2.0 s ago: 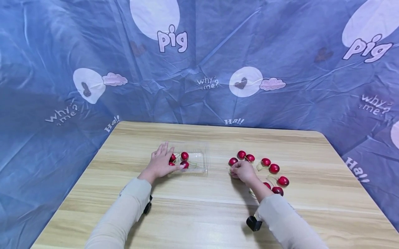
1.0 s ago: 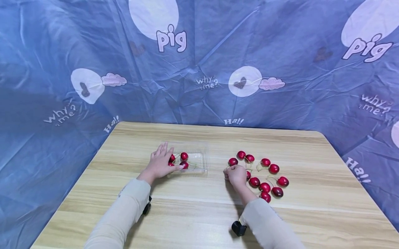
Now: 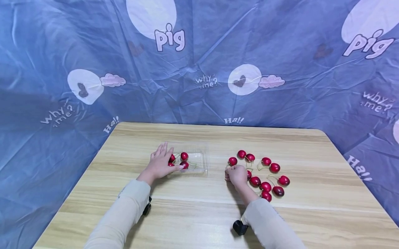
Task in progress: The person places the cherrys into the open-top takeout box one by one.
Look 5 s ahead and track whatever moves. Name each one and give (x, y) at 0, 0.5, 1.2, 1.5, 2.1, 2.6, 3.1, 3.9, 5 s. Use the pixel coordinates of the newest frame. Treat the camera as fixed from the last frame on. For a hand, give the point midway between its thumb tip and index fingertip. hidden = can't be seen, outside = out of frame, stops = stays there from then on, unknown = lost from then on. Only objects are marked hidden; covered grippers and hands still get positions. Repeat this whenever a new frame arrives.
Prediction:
single red cherry with stem: (232, 162) (228, 161) (221, 154) (215, 152) (206, 151) (195, 151) (187, 148) (181, 148) (179, 153)
right hand: (231, 172) (229, 170) (229, 162) (227, 159) (219, 157) (209, 155) (200, 151) (193, 149) (189, 153)

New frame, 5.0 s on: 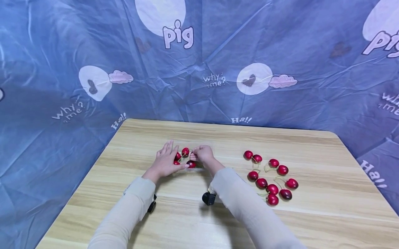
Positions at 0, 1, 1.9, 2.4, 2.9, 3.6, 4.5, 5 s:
right hand: (195, 152) (199, 149) (214, 152) (226, 153) (243, 155) (263, 161) (268, 166) (266, 166)

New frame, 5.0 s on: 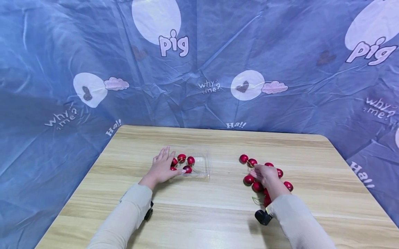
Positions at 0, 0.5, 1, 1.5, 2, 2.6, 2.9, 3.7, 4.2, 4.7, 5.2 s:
pair of red cherries with joined stems: (247, 161) (247, 160) (246, 160) (242, 157) (237, 153) (225, 151) (217, 152) (197, 157) (190, 157) (185, 159) (184, 161)
right hand: (260, 167) (258, 167) (258, 166) (256, 163) (250, 159) (239, 157) (231, 158) (210, 161) (203, 159) (197, 159) (194, 159)

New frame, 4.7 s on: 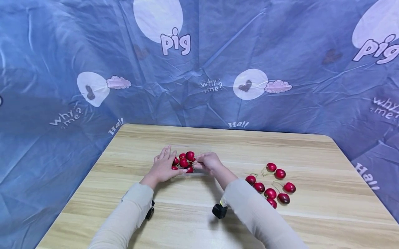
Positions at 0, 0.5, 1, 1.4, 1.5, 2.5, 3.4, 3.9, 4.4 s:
right hand: (199, 160) (196, 160) (195, 162) (197, 162) (198, 162) (214, 161) (237, 165) (248, 166) (260, 165)

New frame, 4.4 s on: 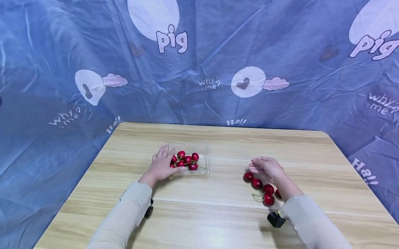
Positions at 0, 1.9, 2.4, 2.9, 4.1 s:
pair of red cherries with joined stems: (252, 181) (254, 184) (254, 185) (251, 182) (224, 167)
right hand: (258, 162) (260, 170) (259, 172) (258, 168) (232, 155)

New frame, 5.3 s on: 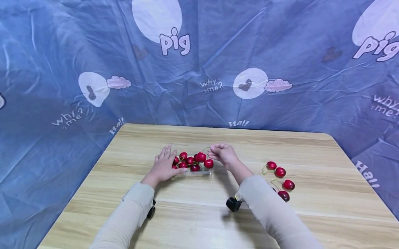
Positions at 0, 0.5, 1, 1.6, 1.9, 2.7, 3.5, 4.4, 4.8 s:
pair of red cherries with joined stems: (205, 160) (200, 163) (198, 166) stops
right hand: (214, 149) (207, 151) (203, 154) (202, 155) (202, 155) (211, 153) (236, 156) (262, 167) (271, 172)

